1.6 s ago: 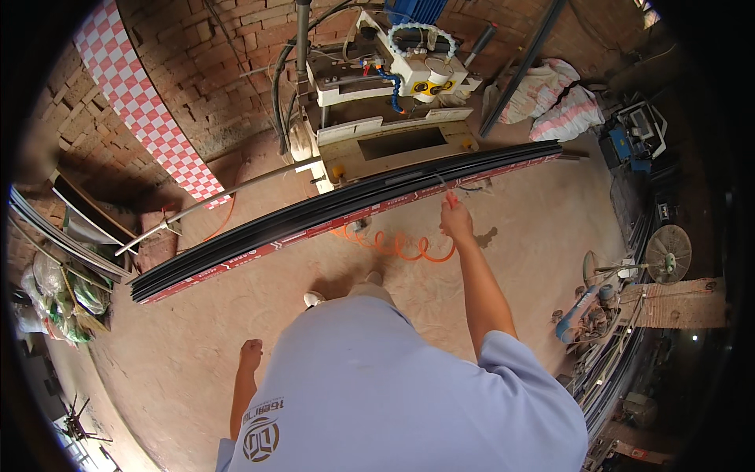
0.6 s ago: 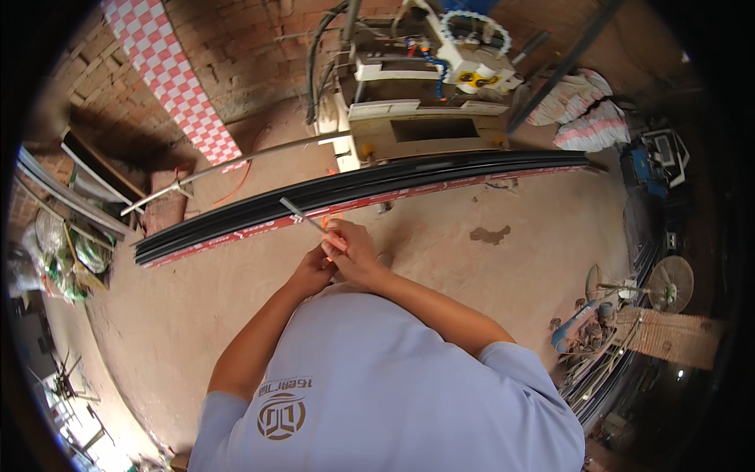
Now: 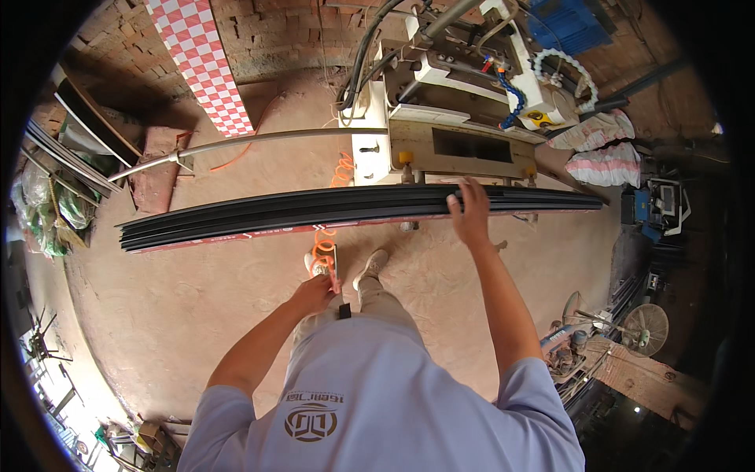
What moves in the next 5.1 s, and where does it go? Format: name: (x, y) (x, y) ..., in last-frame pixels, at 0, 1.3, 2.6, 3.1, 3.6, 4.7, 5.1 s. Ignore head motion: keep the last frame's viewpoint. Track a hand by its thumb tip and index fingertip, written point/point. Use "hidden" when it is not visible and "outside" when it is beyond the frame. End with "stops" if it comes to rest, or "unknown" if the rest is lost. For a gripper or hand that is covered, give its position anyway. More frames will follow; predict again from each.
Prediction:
long black aluminium profile with red film: (395, 203) (412, 202) (458, 200) (393, 206) (388, 249) (396, 252) (401, 219)
air blow gun with orange coiled hose: (334, 278) (376, 178) (452, 260) (341, 280) (349, 199) (365, 181) (365, 181)
left hand: (337, 294)/(336, 287) (377, 190)/(355, 206) (437, 265)/(417, 261) (346, 284)/(333, 285) (353, 216)/(343, 204) (386, 231)/(375, 218) (446, 263)/(439, 257)
right hand: (449, 201)/(457, 183) (452, 187)/(459, 180) (512, 221)/(513, 209) (477, 173)/(474, 168) (489, 178)/(484, 176) (487, 179)/(483, 178) (476, 178)/(475, 184)

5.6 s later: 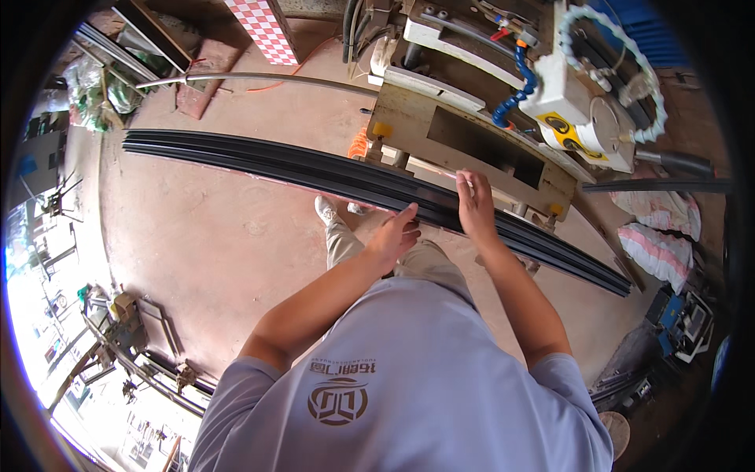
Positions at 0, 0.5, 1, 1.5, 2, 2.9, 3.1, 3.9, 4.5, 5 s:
long black aluminium profile with red film: (395, 191) (410, 196) (392, 210) (395, 222) (403, 242) (244, 322) (215, 338) outside outside outside
left hand: (412, 206)/(415, 216) (419, 207)/(420, 214) (428, 218)/(419, 218) (403, 216)/(418, 221) (384, 235)/(398, 227) (203, 329)/(221, 300) (176, 357)/(189, 324) unknown
right hand: (461, 180)/(461, 179) (462, 210)/(475, 208) (463, 236)/(475, 226) (458, 258)/(472, 226) (451, 277)/(468, 236) (318, 366)/(335, 305) (308, 378)/(336, 313) outside outside outside

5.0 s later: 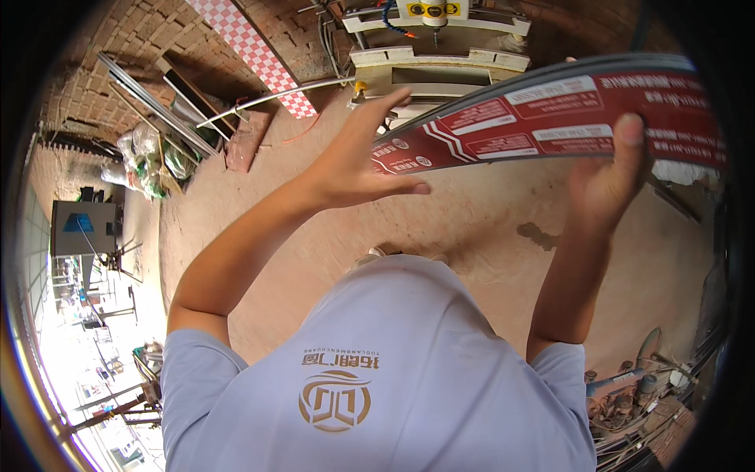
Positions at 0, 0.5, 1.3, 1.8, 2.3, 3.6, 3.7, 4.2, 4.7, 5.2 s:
long black aluminium profile with red film: (602, 112) (480, 130) (388, 135) (379, 140) (378, 142) (381, 151) (381, 150) (379, 165) (391, 174) (421, 189)
left hand: (423, 194)/(411, 92) (364, 186)/(333, 168) (365, 195)/(338, 181) (367, 194)/(341, 179) (372, 195)/(345, 179) (375, 204)/(351, 185) (376, 204)/(352, 186) (371, 210)/(348, 188) (336, 216)/(315, 196) (295, 213)/(286, 188)
right hand: (628, 119)/(636, 80) (586, 100)/(579, 56) (406, 57)/outside (388, 58)/outside (366, 54)/outside (369, 58)/(472, 10) (362, 61)/(471, 10) (348, 100)/(471, 30) (614, 141)/(610, 89) (555, 193)/(540, 176)

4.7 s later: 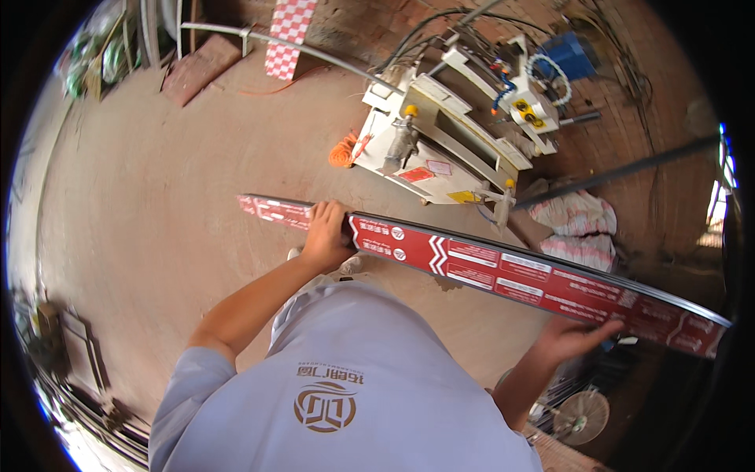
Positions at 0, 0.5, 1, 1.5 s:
long black aluminium profile with red film: (501, 269) (466, 261) (464, 248) (463, 238)
left hand: (361, 241)/(353, 213) (327, 223)/(339, 195) (341, 208)/(356, 174) (339, 203)/(349, 175)
right hand: (616, 327)/(615, 294) (534, 294)/(522, 275) (519, 277)/(506, 260) (519, 268)/(506, 251)

